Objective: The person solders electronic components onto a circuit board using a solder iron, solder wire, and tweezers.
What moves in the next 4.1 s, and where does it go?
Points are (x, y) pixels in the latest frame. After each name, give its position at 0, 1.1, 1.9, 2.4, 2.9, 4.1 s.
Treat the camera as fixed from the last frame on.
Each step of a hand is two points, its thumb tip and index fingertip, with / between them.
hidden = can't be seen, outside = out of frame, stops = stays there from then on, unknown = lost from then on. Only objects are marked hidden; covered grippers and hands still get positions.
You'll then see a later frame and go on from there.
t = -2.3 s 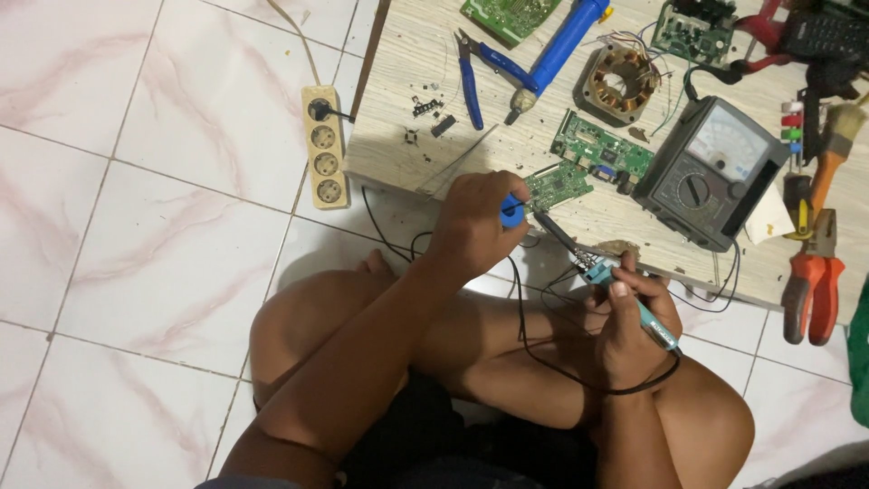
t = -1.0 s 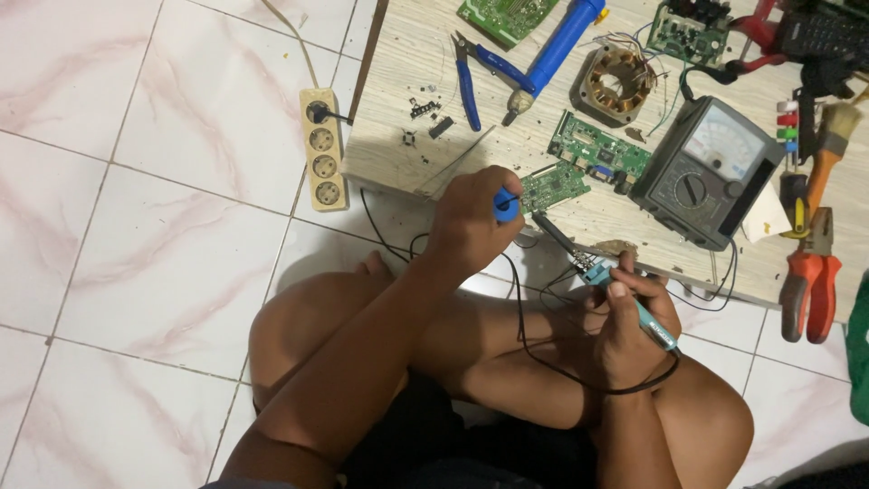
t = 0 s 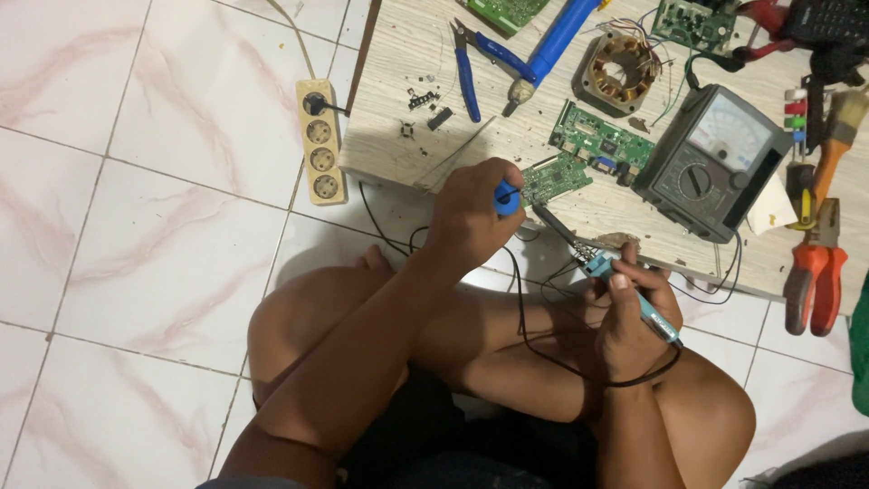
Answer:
blue solder wire spool: (505, 198) (496, 187) (496, 155) stops
metal tweezers: (458, 149) (458, 149) (463, 144) (467, 141) hidden (499, 207)
left hand: (511, 189)/(521, 179) (511, 186)/(507, 166) (514, 178)/(503, 128) (460, 164)/(462, 138) unknown
right hand: (615, 277)/(614, 268) (617, 277)/(616, 271) (623, 278)/(618, 275) (621, 279)/(617, 275) (638, 283)/(634, 280) (624, 277)/(623, 274)

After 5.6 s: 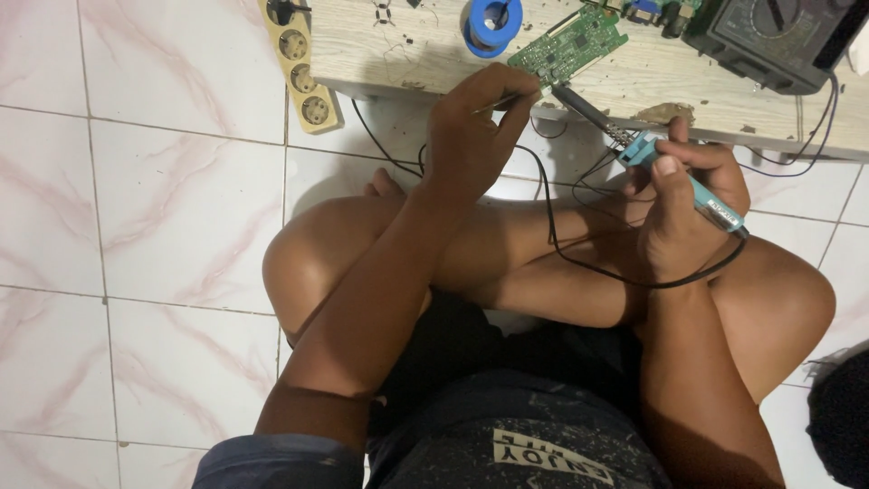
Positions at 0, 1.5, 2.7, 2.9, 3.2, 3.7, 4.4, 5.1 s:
metal tweezers: (502, 102) (508, 104) (505, 103) (504, 103) (505, 102) (477, 98) (488, 101) (493, 98)
left hand: (531, 93)/(535, 97) (534, 92)/(538, 99) (529, 94)/(532, 95) (525, 96)/(529, 98) (524, 95)/(526, 100) (509, 92)/(503, 87) (514, 95)/(513, 95) (514, 95)/(510, 98)

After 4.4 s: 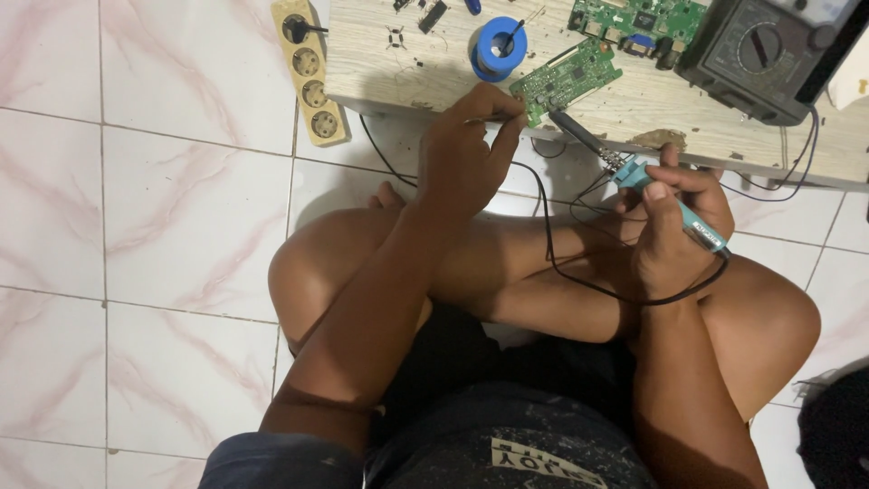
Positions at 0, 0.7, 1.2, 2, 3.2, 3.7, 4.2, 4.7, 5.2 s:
right hand: (655, 185)/(652, 180) (658, 184)/(655, 181) (653, 187)/(651, 181) (644, 195)/(650, 184) (641, 199)/(644, 190) (648, 196)/(649, 189) stops

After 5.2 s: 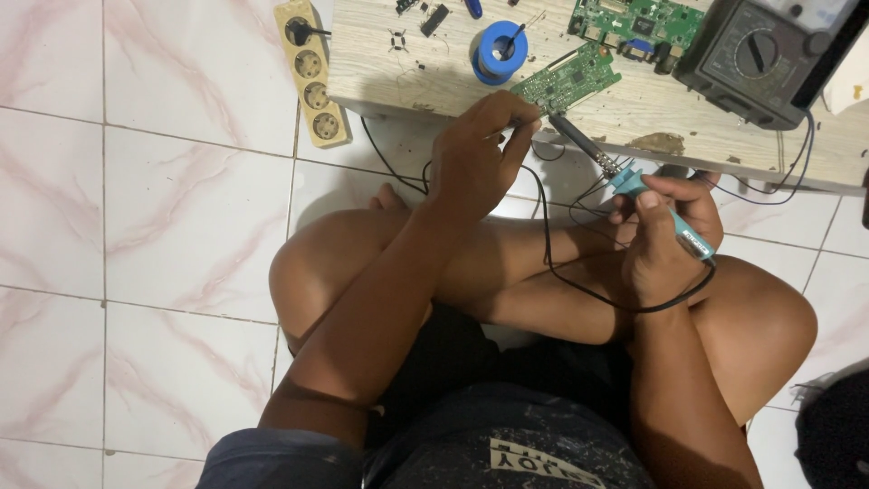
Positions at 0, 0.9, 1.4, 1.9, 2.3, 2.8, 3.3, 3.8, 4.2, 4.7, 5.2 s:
left hand: (532, 121)/(533, 123) (531, 121)/(531, 127) (531, 122)/(532, 127) (530, 120)/(530, 128) (530, 120)/(529, 130) (531, 121)/(529, 130) (531, 120)/(530, 131) (531, 120)/(532, 126) (531, 121)/(534, 125) (529, 116)/(530, 117) (533, 126)/(526, 143)

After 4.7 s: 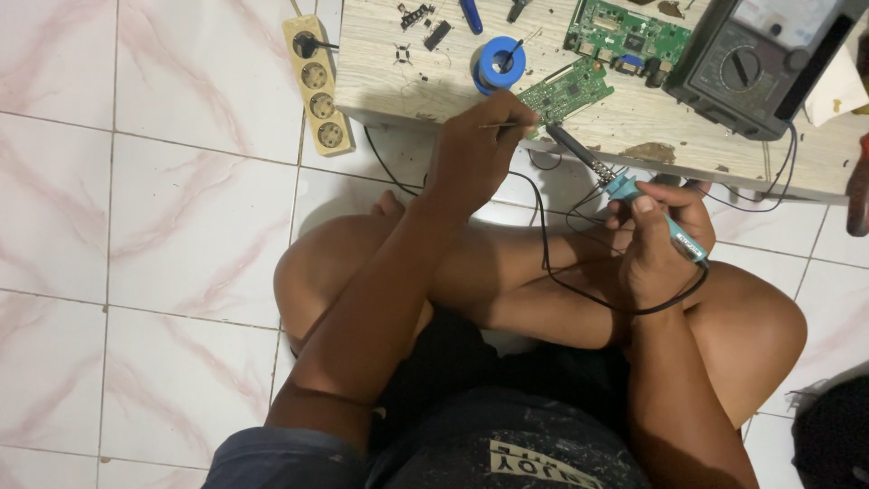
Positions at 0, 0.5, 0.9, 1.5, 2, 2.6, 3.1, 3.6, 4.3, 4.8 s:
metal tweezers: (506, 125) (507, 145) (505, 140) (500, 134) (497, 136) (496, 134) (494, 135) (494, 136) (503, 142) (500, 142)
left hand: (528, 125)/(528, 126) (532, 134)/(525, 151) (527, 130)/(523, 144) (529, 131)/(524, 135) (528, 133)/(522, 138) (524, 131)/(521, 132) (524, 132)/(520, 132) (523, 134)/(518, 133) (524, 140)/(523, 142) (525, 136)/(521, 141)

